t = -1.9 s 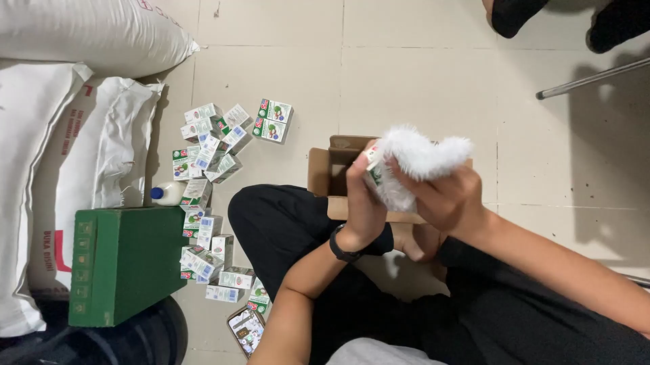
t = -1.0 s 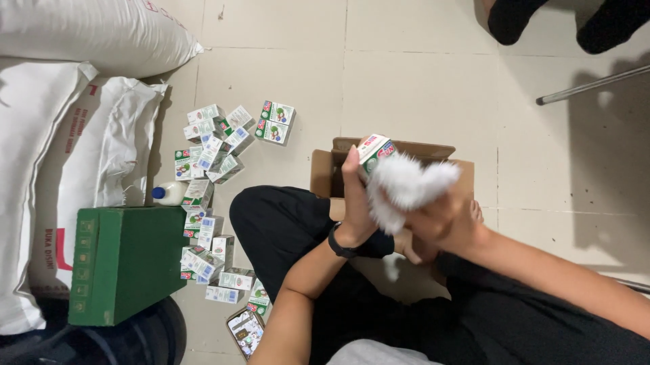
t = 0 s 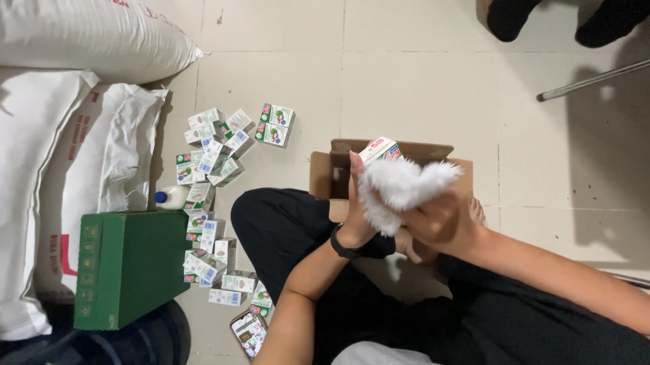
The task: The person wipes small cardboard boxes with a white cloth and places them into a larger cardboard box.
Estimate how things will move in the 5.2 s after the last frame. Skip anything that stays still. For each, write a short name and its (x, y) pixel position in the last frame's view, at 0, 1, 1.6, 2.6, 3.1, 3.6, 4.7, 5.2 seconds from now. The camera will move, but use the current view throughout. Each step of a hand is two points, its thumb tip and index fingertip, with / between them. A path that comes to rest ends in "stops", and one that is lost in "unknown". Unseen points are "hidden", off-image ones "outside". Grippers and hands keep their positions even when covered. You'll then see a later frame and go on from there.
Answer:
small white and green carton: (379, 158) (376, 171) (374, 159) (375, 160) (348, 158) (380, 173) (358, 169) (363, 169)
fluffy white cloth: (402, 187) (418, 158) (407, 183) (399, 202) (409, 166) (430, 162) (398, 186) (395, 180)
left hand: (358, 153)/(389, 142) (343, 154)/(378, 134) (353, 158)/(399, 147) (346, 152)/(386, 142) (312, 144)/(356, 129) (350, 165)/(392, 152) (318, 150)/(365, 142) (335, 155)/(372, 148)
right hand: (393, 201)/(394, 208) (410, 180)/(389, 167) (400, 187)/(381, 165) (394, 215)/(409, 203) (425, 182)/(399, 158) (437, 164)/(425, 150) (401, 201)/(390, 197) (382, 202)/(380, 188)

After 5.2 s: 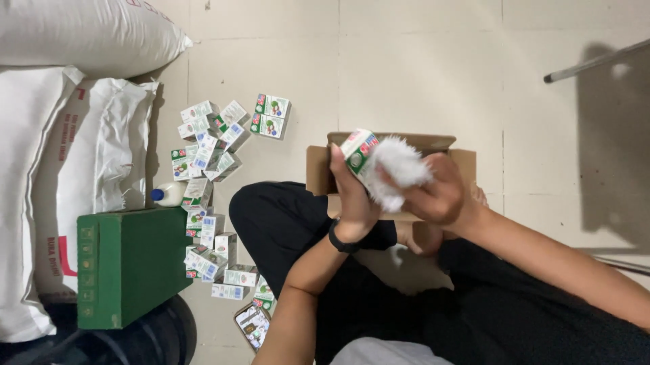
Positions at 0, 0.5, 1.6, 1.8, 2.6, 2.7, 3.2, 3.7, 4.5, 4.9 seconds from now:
small white and green carton: (363, 158) (369, 161) (372, 154) (370, 145) (379, 158) (374, 156) (375, 148) (390, 163) (388, 165) (384, 159)
fluffy white cloth: (396, 169) (402, 180) (402, 158) (396, 159) (412, 147) (409, 157) (403, 167) (423, 148) (419, 146) (416, 150)
left hand: (332, 144)/(372, 134) (339, 146)/(375, 144) (354, 135)/(390, 124) (355, 139)/(387, 124) (354, 136)/(392, 115) (347, 140)/(380, 119) (357, 144)/(392, 132) (369, 153)/(404, 138) (374, 147)/(405, 139) (370, 151)/(400, 138)
right hand: (383, 193)/(381, 179) (391, 204)/(398, 208) (397, 165)/(396, 176) (385, 174)/(392, 182) (403, 158)/(393, 160) (399, 166)/(393, 170) (400, 190)/(397, 186) (411, 164)/(403, 157) (407, 161)/(398, 154) (405, 169)/(391, 159)

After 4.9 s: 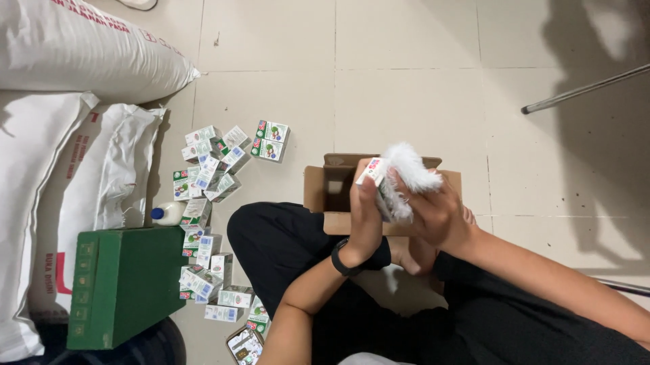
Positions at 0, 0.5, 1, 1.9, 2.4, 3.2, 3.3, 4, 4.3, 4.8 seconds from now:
small white and green carton: (379, 184) (362, 175) (348, 173) (369, 175) (383, 188) (371, 172) (368, 177) (369, 169) (365, 170) (357, 166)
fluffy white cloth: (407, 175) (398, 190) (382, 203) (398, 181) (408, 169) (399, 194) (402, 182) (395, 191) (391, 188) (385, 189)
left hand: (365, 176)/(392, 165) (355, 177)/(369, 156) (351, 163)/(348, 155) (352, 171)/(391, 157) (365, 167)/(401, 152) (348, 175)/(393, 150) (344, 173)/(387, 146) (349, 169)/(375, 145) (349, 163)/(368, 142) (347, 162)/(356, 141)
right hand: (398, 193)/(385, 184) (395, 217)/(386, 207) (375, 225)/(384, 231) (383, 194)/(392, 207) (395, 183)/(392, 185) (392, 216)/(383, 215) (388, 196)/(383, 199) (385, 212)/(371, 203) (380, 205)/(369, 199) (382, 209)/(364, 200)

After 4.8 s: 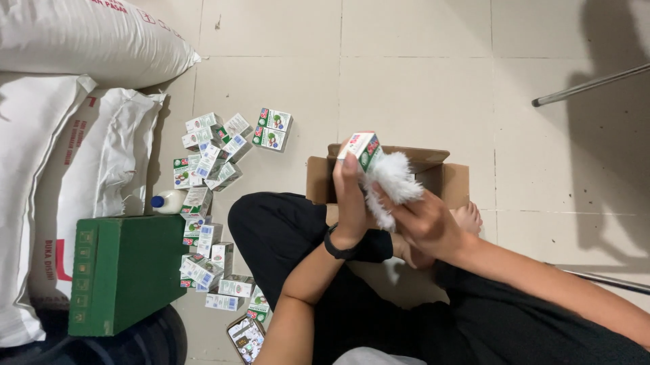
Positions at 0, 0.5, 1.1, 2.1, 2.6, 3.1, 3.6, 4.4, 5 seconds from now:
small white and green carton: (363, 158) (352, 162) (357, 170) (389, 171) (390, 171) (384, 174) (388, 173) (388, 164) (378, 166)
fluffy white cloth: (391, 182) (384, 194) (386, 226) (406, 219) (408, 220) (411, 210) (406, 222) (420, 194) (432, 168)
left hand: (353, 154)/(362, 132) (353, 158)/(346, 141) (323, 153)/(368, 128) (381, 161)/(398, 142) (382, 162)/(399, 141) (378, 161)/(391, 135) (381, 163)/(392, 133) (366, 151)/(384, 137) (365, 157)/(368, 139)
right hand: (387, 203)/(369, 193) (370, 209)/(362, 208) (385, 237)/(385, 238) (395, 237)/(408, 234) (408, 237)/(415, 239) (430, 239)/(414, 220) (427, 231)/(415, 214) (442, 206)/(437, 189) (428, 182)/(430, 183)

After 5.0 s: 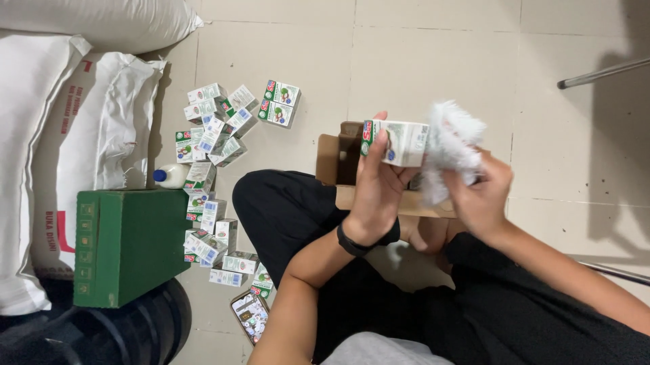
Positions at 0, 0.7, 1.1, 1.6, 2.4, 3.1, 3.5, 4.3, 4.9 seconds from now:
small white and green carton: (395, 143) (389, 141) (400, 144) (398, 145) (393, 145) (394, 147) (394, 145) (399, 159) (398, 176)
fluffy white cloth: (451, 148) (425, 185) (411, 189) (436, 173) (430, 190) (435, 181) (431, 187) (483, 197) (439, 168)
left hand: (382, 133)/(384, 114) (378, 131)/(388, 110) (393, 134)/(404, 112) (396, 136)/(405, 109) (390, 137)/(391, 106) (391, 137)/(393, 108) (391, 136)/(390, 105) (383, 125)/(414, 124) (396, 131)/(423, 145)
right hand: (445, 163)/(447, 164) (431, 202)/(410, 193) (403, 206)/(396, 195) (424, 189)/(413, 181) (418, 214)/(426, 202) (418, 189)/(417, 194) (416, 202)/(413, 199) (478, 203)/(487, 204) (436, 199)/(416, 184)

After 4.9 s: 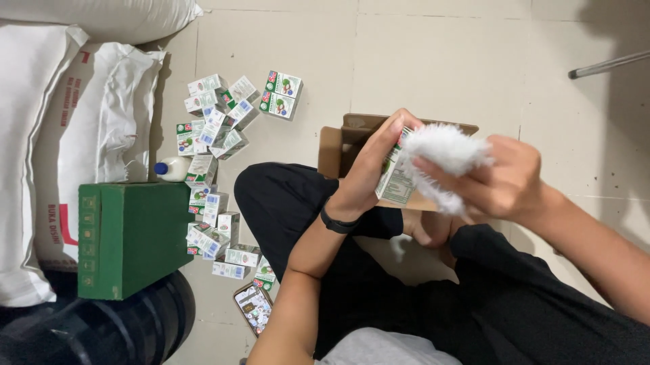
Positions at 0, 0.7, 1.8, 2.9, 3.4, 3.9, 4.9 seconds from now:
fluffy white cloth: (443, 158) (432, 164) (421, 186) (414, 195) (438, 158) (426, 181) (412, 216)
left hand: (399, 120)/(427, 135) (395, 117)/(421, 128) (400, 119)/(426, 130) (386, 115)/(415, 124) (396, 117)/(423, 129) (396, 116)/(426, 129) (392, 115)/(424, 124)
right hand: (439, 190)/(418, 175) (419, 191)/(408, 182) (413, 217)/(406, 201) (421, 215)/(400, 195) (435, 194)/(415, 168) (430, 210)/(410, 188) (418, 230)/(416, 227)

